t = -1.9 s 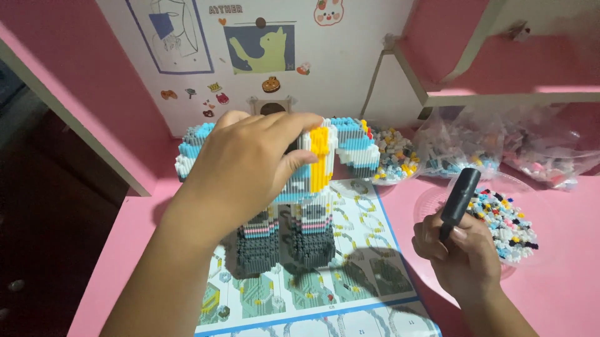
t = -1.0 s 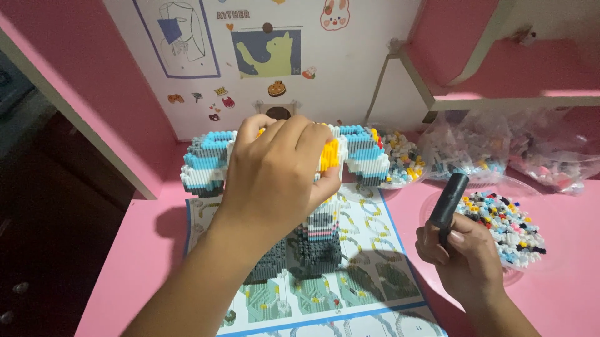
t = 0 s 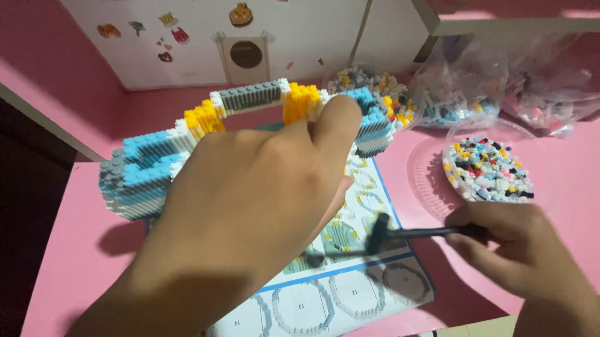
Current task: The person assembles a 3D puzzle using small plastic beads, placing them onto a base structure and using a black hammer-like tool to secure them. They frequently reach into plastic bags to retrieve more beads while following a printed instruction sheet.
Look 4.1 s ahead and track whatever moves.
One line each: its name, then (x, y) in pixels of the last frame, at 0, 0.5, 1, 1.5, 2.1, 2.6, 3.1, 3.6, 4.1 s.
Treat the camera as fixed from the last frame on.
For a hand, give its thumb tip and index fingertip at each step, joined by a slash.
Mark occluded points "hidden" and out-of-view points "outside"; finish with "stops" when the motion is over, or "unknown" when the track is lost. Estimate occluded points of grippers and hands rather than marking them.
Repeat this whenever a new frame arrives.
multicolored building-block figure: (255, 159) (258, 156) (266, 152) (274, 154) (271, 152) (269, 155) (271, 161) (274, 190) (274, 208)
small black hammer: (422, 233) (386, 207) (387, 209) (409, 219) stops
left hand: (323, 159)/(314, 136) (324, 180)/(317, 144) (324, 183)/(317, 154) (331, 190)/(318, 166) (309, 175)/(280, 170) (326, 178)/(310, 159) (328, 196)/(304, 187) (338, 256)/(312, 218) (334, 279)/(336, 195)
right hand: (448, 239)/(448, 242) (407, 221)/(406, 218) (404, 225)/(402, 209) (485, 210)/(484, 194) (443, 124)/(437, 124) (409, 114)/(411, 122) (409, 120)/(416, 121) (400, 119)/(400, 128) (412, 89)/(409, 91)

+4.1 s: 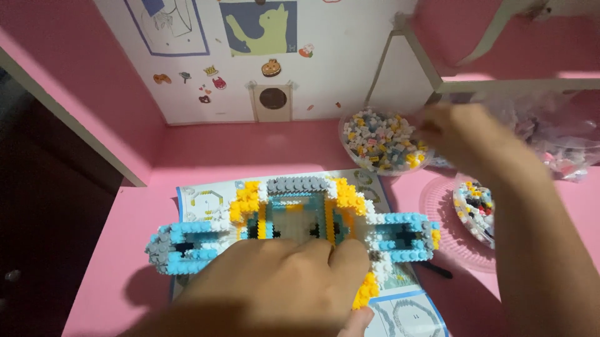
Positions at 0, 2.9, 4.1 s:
multicolored building-block figure: (295, 239) (297, 222) (299, 229)
left hand: (347, 305)/(350, 229) (357, 282)/(317, 294) (357, 287)/(338, 281)
right hand: (421, 134)/(418, 135) (400, 252)/(395, 242) (381, 257)/(384, 273)

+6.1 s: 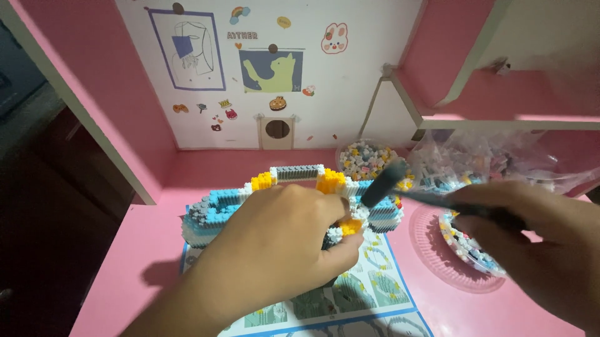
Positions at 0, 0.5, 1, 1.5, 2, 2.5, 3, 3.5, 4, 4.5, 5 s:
multicolored building-block figure: (295, 220) (298, 216) (308, 214) (308, 211) (302, 208) (299, 214) (300, 234) (303, 236) (301, 240) (301, 241) (300, 249)
small black hammer: (436, 200) (460, 263) (391, 269) (399, 267) stops
left hand: (354, 237)/(319, 240) (352, 239)/(336, 225) (351, 231)/(348, 212) (355, 227)/(348, 215) (352, 230)/(339, 209) (359, 238)/(337, 206) (367, 284)/(345, 214) (329, 271)/(344, 255) (348, 283)/(345, 267) (351, 276)/(347, 259) (353, 291)/(344, 286)
right hand: (463, 225)/(450, 203) (483, 267)/(469, 263) (410, 274)/(396, 269) (401, 182)/(408, 187) (389, 184)/(400, 184) (403, 170)/(405, 170) (428, 202)/(419, 208) (396, 248)/(389, 248) (400, 253)/(381, 239) (392, 260)/(375, 237) (371, 245)/(392, 247)

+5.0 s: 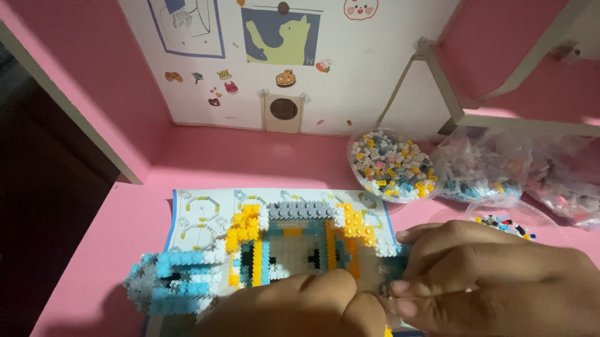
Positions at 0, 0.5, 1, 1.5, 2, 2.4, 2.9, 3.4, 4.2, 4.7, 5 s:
multicolored building-block figure: (294, 270) (294, 269) (294, 268) (296, 259) (296, 234) (295, 238) (292, 244) (291, 242) (291, 243) (298, 231) (304, 225)
small black hammer: (413, 297) (413, 297) (413, 297) (413, 297) (413, 297) (396, 286) (549, 256) (476, 226) (480, 226) (435, 190) (427, 198)
left hand: (354, 334)/(344, 327) (357, 325)/(342, 329) (356, 326)/(342, 330) (370, 326)/(340, 311) (367, 270)/(330, 269) (370, 270)/(328, 266) (368, 275)/(326, 269) (367, 273)/(347, 251) (370, 272)/(330, 261) (339, 285)/(307, 253) (331, 259)/(343, 219)
right hand: (387, 293)/(417, 302) (406, 318)/(394, 301) (387, 301)/(419, 311) (412, 311)/(384, 292) (483, 247)/(489, 248) (422, 289)/(408, 273) (583, 279)/(566, 264) (525, 240)/(533, 220) (524, 240)/(531, 222) (441, 215)/(419, 209) (434, 234)/(402, 215)

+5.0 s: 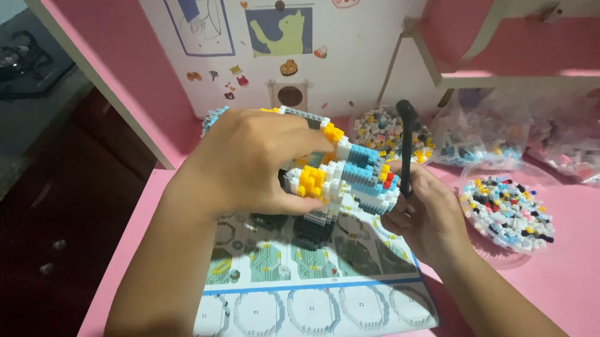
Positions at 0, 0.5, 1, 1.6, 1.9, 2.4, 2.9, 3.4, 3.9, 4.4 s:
multicolored building-block figure: (300, 168) (306, 160) (308, 159) (318, 164) (299, 161) (305, 156) (282, 162) (269, 165) (312, 153) (291, 159)
small black hammer: (407, 150) (396, 128) (405, 130) (422, 156) (405, 145) (390, 205) (388, 212) (393, 214) (414, 219) (373, 219)
left hand: (324, 196)/(328, 160) (339, 152)/(345, 135) (346, 147)/(348, 132) (345, 171)/(337, 156) (329, 166)/(313, 155) (336, 180)/(335, 150) unknown
right hand: (415, 180)/(391, 171) (401, 189)/(385, 189) (397, 192)/(374, 176) (391, 232)/(382, 194) (404, 181)/(393, 185) (391, 212)/(399, 223) (391, 220)/(394, 223) (390, 225)/(410, 225) (395, 235)/(419, 229) (389, 234)/(403, 232)

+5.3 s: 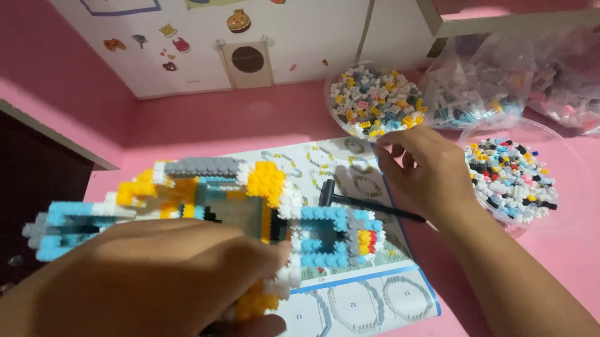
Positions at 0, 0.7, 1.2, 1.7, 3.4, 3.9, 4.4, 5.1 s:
multicolored building-block figure: (216, 234) (212, 286) (211, 278) (217, 278) (199, 279) (204, 266) (204, 268) (207, 225)
left hand: (275, 322)/(273, 256) outside outside/(257, 320) (314, 333)/(278, 305) (283, 308)/(264, 310) (277, 294)/(261, 302) (290, 301)/(263, 298) (284, 260)/(289, 216)
right hand: (383, 150)/(378, 147) (370, 122)/(369, 131) (391, 230)/(376, 225) (313, 319)/(327, 303) unknown

